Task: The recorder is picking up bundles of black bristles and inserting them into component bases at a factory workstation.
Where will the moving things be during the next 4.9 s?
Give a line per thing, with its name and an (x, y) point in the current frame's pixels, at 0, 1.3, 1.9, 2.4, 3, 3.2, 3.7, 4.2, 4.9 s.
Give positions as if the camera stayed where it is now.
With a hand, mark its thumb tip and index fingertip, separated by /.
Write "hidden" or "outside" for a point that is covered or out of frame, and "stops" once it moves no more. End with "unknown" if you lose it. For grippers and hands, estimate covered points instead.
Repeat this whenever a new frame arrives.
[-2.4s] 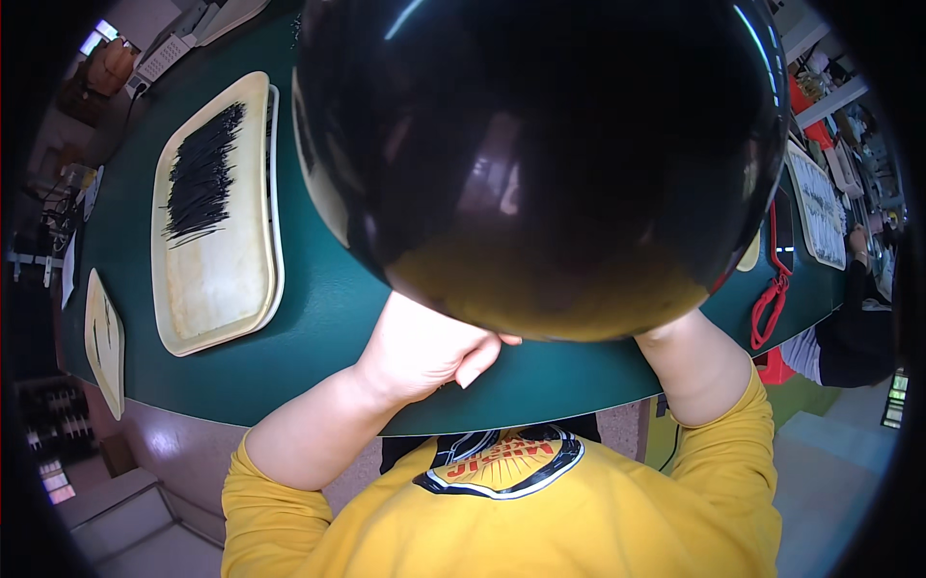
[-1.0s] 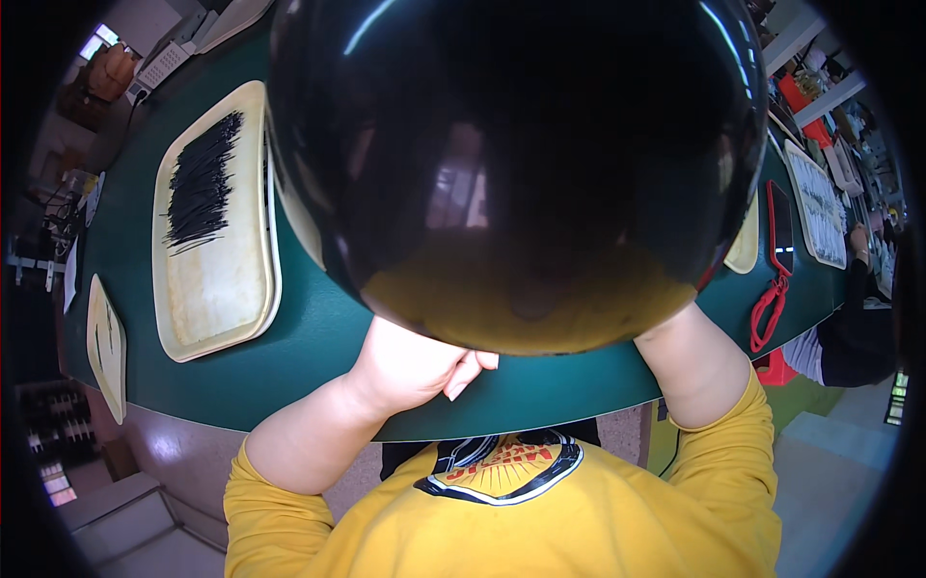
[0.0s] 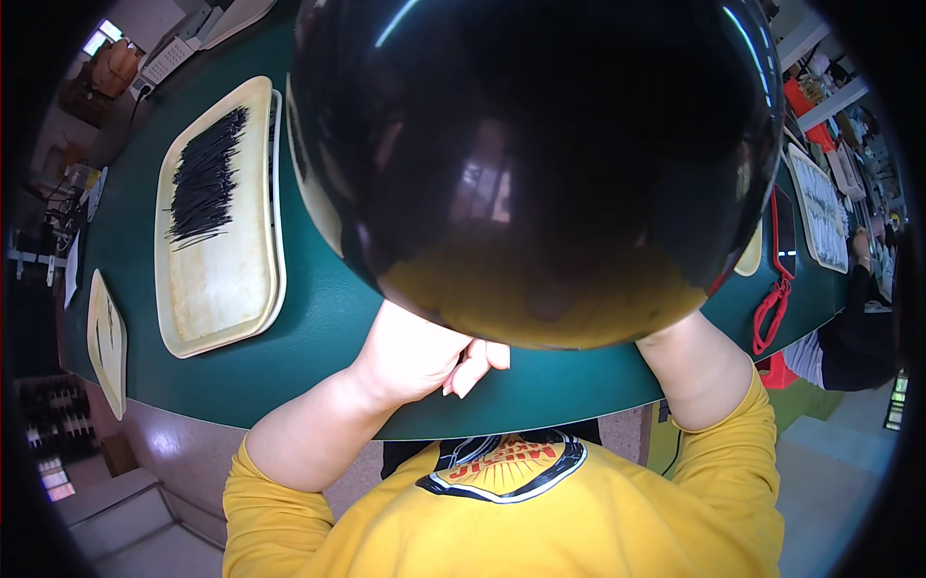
left hand: (490, 301)/(504, 326) (487, 286)/(502, 307) (500, 293)/(514, 313) (501, 321)/(513, 325) (499, 332)/(503, 343) (487, 324)/(499, 328) (471, 285)/(495, 311) (485, 305)/(498, 331) (501, 304)/(517, 344)
right hand: (575, 201)/(565, 229) (562, 237)/(565, 263) (558, 236)/(555, 260) (549, 241)/(537, 279) (588, 242)/(595, 259) (563, 246)/(575, 235) (566, 236)/(586, 248) (536, 263)/(532, 282) (570, 217)/(559, 249)

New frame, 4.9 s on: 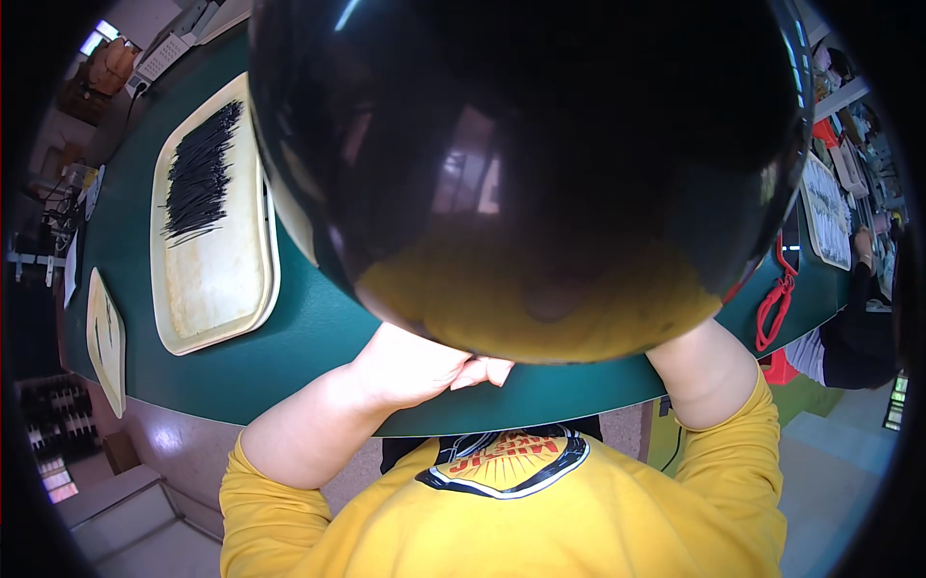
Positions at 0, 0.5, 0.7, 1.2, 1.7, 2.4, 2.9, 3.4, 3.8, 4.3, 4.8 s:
left hand: (500, 298)/(517, 340) (478, 281)/(506, 300) (486, 285)/(510, 295) (478, 285)/(504, 301) (487, 287)/(510, 297) (486, 286)/(512, 307) (471, 285)/(498, 303) (466, 274)/(498, 296) (477, 287)/(502, 295) (486, 315)/(492, 326) (482, 280)/(495, 291)
right hand: (571, 208)/(560, 242) (538, 236)/(516, 222) (536, 238)/(523, 216) (579, 199)/(585, 249) (547, 210)/(550, 242) (545, 252)/(530, 255) (568, 214)/(582, 261) (585, 218)/(584, 251) (557, 223)/(562, 257) (583, 200)/(580, 255) (559, 228)/(579, 221)

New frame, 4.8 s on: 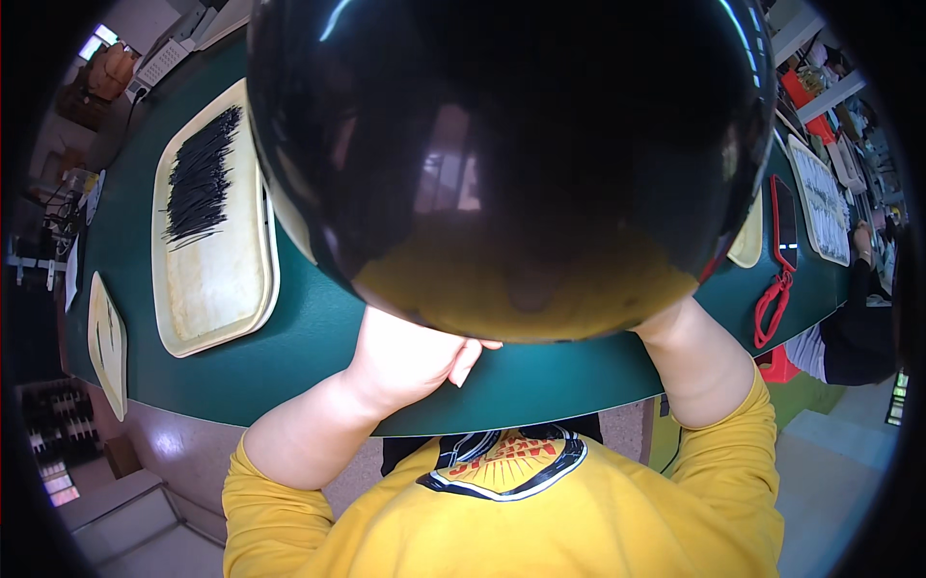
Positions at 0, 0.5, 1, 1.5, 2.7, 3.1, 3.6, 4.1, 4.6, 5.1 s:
left hand: (478, 280)/(492, 292) (479, 280)/(490, 290) (484, 274)/(514, 312) (476, 269)/(497, 297) (480, 276)/(503, 294) (473, 272)/(503, 300) (498, 282)/(524, 332) (488, 285)/(491, 295) (476, 268)/(473, 278) (483, 271)/(482, 270)
right hand: (554, 228)/(574, 221) (563, 207)/(561, 231) (571, 193)/(551, 239) (555, 231)/(563, 270) (558, 188)/(546, 243) (577, 199)/(553, 238) (573, 185)/(554, 232) (552, 226)/(552, 252) (543, 242)/(577, 238) (541, 231)/(564, 221)

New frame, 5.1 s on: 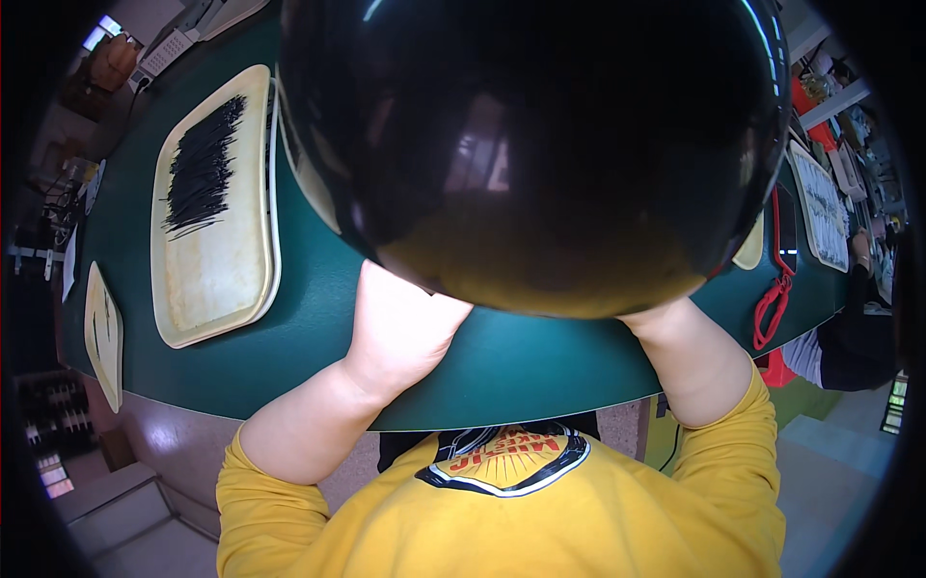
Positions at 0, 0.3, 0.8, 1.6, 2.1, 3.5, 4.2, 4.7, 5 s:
left hand: (487, 264)/(486, 263) (487, 265)/(486, 262) (484, 259)/(481, 265) (486, 260)/(490, 265) (486, 255)/(511, 285) (476, 251)/(503, 287) (490, 260)/(510, 287) (498, 268)/(507, 296) (499, 274)/(503, 297)
right hand: (546, 225)/(568, 216) (538, 231)/(555, 212) (543, 227)/(575, 221) (559, 216)/(564, 210) (544, 222)/(532, 246) (561, 186)/(548, 239) (543, 217)/(555, 257) (557, 221)/(561, 229) (554, 211)/(557, 216)

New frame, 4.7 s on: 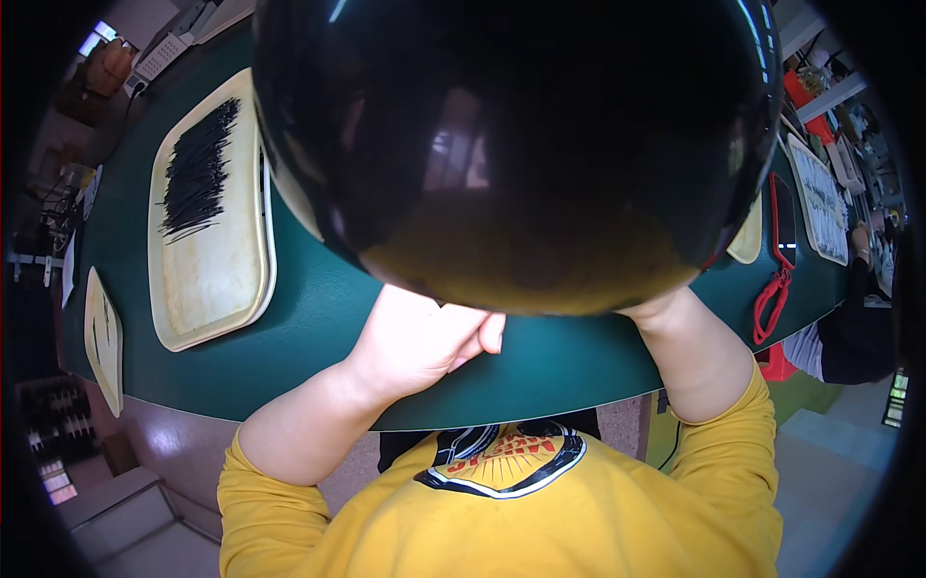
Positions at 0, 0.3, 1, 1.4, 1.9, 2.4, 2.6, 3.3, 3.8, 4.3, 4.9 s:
left hand: (493, 266)/(503, 295) (495, 272)/(499, 296) (489, 255)/(508, 287) (489, 266)/(504, 286) (471, 254)/(496, 282) (490, 264)/(502, 290) (490, 263)/(504, 290) (487, 251)/(510, 284) (493, 246)/(512, 289) (494, 254)/(524, 291) (478, 265)/(487, 287)
right hand: (552, 218)/(557, 226) (549, 208)/(553, 213) (520, 232)/(516, 245) (576, 176)/(561, 231) (590, 171)/(553, 226) (551, 186)/(538, 213) (568, 176)/(545, 211) (535, 213)/(546, 245) (579, 178)/(562, 205) (546, 226)/(534, 252) (545, 210)/(530, 231)

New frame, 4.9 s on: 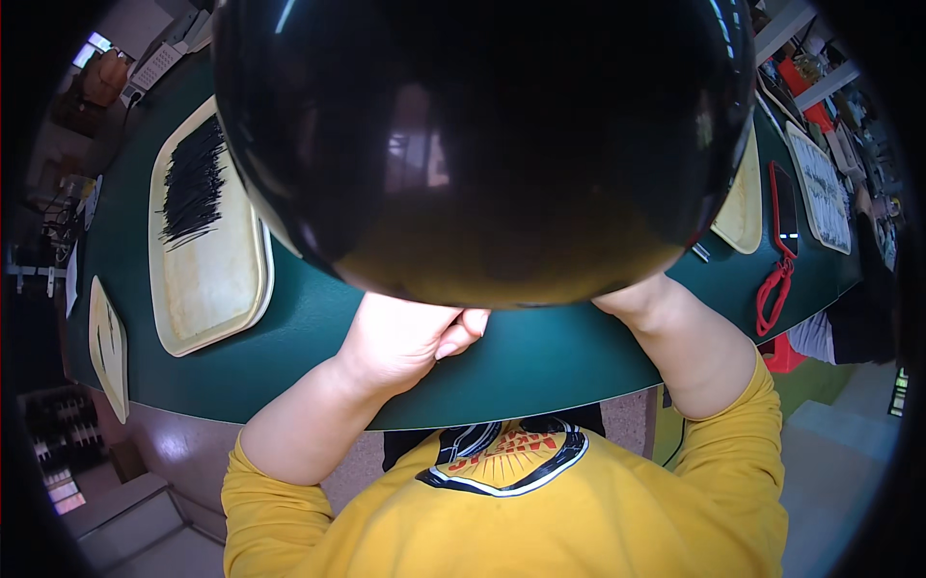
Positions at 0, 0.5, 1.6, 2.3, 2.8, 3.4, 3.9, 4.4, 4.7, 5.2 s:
bundle of thin black sticks: hidden hidden (406, 287) (413, 287) (425, 274) (430, 268) (442, 278) (424, 274) (437, 284) (434, 276)
left hand: (473, 257)/(482, 279) (471, 261)/(475, 284) (469, 266)/(467, 282) (461, 256)/(479, 278) (489, 254)/(496, 277) (488, 241)/(496, 269) (485, 239)/(509, 272) (468, 239)/(495, 281) (483, 252)/(501, 283) (485, 256)/(505, 282)
right hand: (536, 199)/(523, 221) (526, 226)/(527, 207) (522, 223)/(517, 202) (502, 252)/(494, 247) (559, 184)/(536, 207) (546, 214)/(542, 194) (524, 212)/(524, 231) (570, 186)/(557, 213) (532, 230)/(534, 245) (546, 191)/(546, 234)

